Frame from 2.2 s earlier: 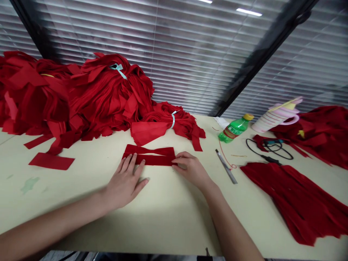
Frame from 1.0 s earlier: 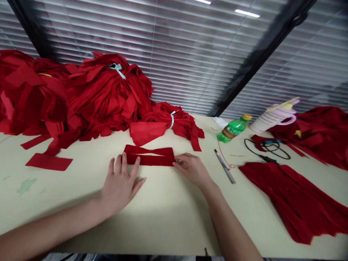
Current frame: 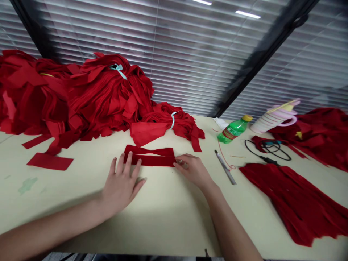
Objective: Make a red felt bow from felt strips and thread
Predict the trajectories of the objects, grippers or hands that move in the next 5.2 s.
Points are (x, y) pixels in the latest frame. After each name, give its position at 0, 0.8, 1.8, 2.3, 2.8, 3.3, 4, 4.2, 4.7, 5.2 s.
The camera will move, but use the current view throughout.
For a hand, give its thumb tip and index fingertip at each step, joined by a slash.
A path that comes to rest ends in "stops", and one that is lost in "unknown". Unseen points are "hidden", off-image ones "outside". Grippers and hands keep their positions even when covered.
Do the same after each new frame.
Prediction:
left hand: (145, 181)/(141, 161) (150, 193)/(155, 172) (152, 185)/(154, 167) unknown
right hand: (177, 164)/(175, 162) (183, 158)/(180, 158) (162, 168)/(157, 165) (161, 170)/(156, 167) (161, 170)/(157, 167) (161, 170)/(157, 167) (154, 160)/(150, 160) (155, 160)/(150, 160) (153, 161)/(149, 160) (152, 167)/(150, 167)

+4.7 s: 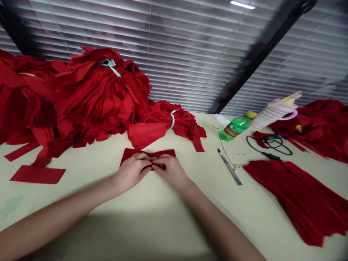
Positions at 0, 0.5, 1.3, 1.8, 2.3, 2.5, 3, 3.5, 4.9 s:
left hand: (150, 166)/(153, 166) (150, 174)/(151, 173) stops
right hand: (154, 165)/(150, 165) (154, 172)/(151, 173) (160, 170)/(155, 171) (160, 170)/(155, 170) (159, 171)/(155, 171) (159, 171)/(155, 171) (158, 172)/(154, 171) (158, 171)/(155, 171) (156, 172)/(152, 173)

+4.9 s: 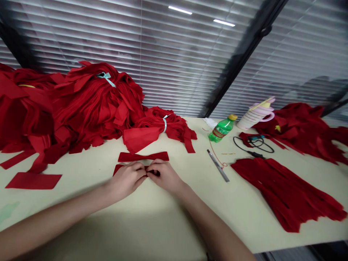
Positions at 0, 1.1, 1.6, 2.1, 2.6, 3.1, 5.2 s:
long red thread: (215, 154) (215, 154) (214, 147) (227, 158) (241, 162) (222, 194) (188, 184)
right hand: (150, 173)/(146, 175) (193, 141)/(191, 138) (214, 150)/(217, 153) (228, 140)/(224, 145) (237, 169)/(234, 177) (215, 209)/(208, 216) outside

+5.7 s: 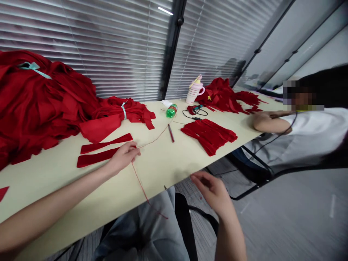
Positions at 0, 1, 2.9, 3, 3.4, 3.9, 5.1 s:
long red thread: (141, 147) (136, 147) (133, 152) (133, 150) (133, 150) (132, 153) (132, 148)
slim metal craft knife: (171, 133) (186, 193) (168, 209) (168, 211) (156, 217) (179, 181) (149, 164)
left hand: (140, 149)/(140, 146) (145, 184)/(151, 168) unknown
right hand: (191, 177)/(190, 177) (189, 201)/(184, 199) (153, 212)/(147, 219) (151, 217)/(146, 222) (143, 218)/(141, 227) (162, 182)/(171, 196) (128, 167)/(142, 175)

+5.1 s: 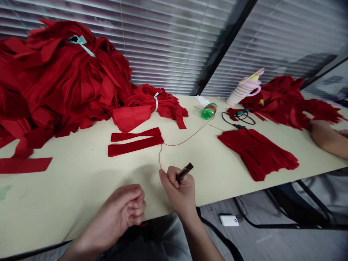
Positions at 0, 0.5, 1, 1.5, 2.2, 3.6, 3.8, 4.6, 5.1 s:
long red thread: (163, 147) (163, 151) (169, 154) (179, 162) (179, 163) (184, 165) (186, 165) (180, 161) (186, 163)
slim metal craft knife: (183, 173) (165, 190) (175, 192) (164, 211) hidden (165, 209) (170, 206) (172, 213) (169, 211)
left hand: (143, 190)/(136, 203) (129, 184)/(136, 193) (139, 192)/(146, 187) (144, 196)/(153, 189) (144, 208)/(150, 211) (147, 208)/(129, 232) (148, 202)/(130, 224) (145, 187)/(121, 203) (148, 193)/(127, 207)
right hand: (161, 172)/(177, 187) (149, 187)/(160, 200) (166, 192)/(158, 184) (170, 217)/(159, 201) (159, 215)/(149, 198) (168, 217)/(160, 196) (172, 216)/(166, 195) (167, 221)/(160, 206) (165, 218)/(157, 208)

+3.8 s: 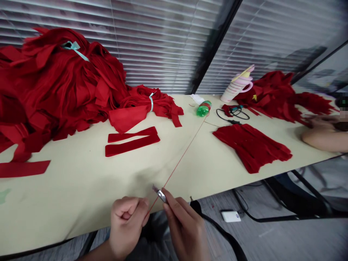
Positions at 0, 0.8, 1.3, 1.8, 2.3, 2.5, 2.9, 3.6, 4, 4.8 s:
long red thread: (179, 160) (173, 156) (178, 157) (178, 156) (173, 150) (176, 151) (176, 150) (184, 144) (189, 141) (192, 141)
slim metal craft knife: (162, 196) (163, 201) (160, 200) (166, 196) (211, 186) (201, 186) (209, 170) (218, 166) (227, 163) (227, 163)
short piece of red thread: hidden hidden hidden hidden hidden hidden (143, 177) (129, 171) (123, 168) (151, 176)
left hand: (145, 197)/(128, 219) (141, 183)/(118, 200) (143, 187)/(124, 202) (146, 183)/(121, 199) (130, 170)/(103, 188) (141, 171)/(115, 188) (141, 170)/(129, 179) (118, 168)/(120, 175) (122, 170)/(124, 170) (135, 183)/(139, 190)
right hand: (168, 209)/(162, 190) (163, 213)/(155, 200) (161, 211)/(154, 203) (166, 211)/(161, 203) (201, 209)/(201, 196) (199, 206)/(195, 192) (210, 173)/(211, 162) (186, 154)/(186, 160) (187, 142)/(185, 129) (162, 165)/(170, 173)

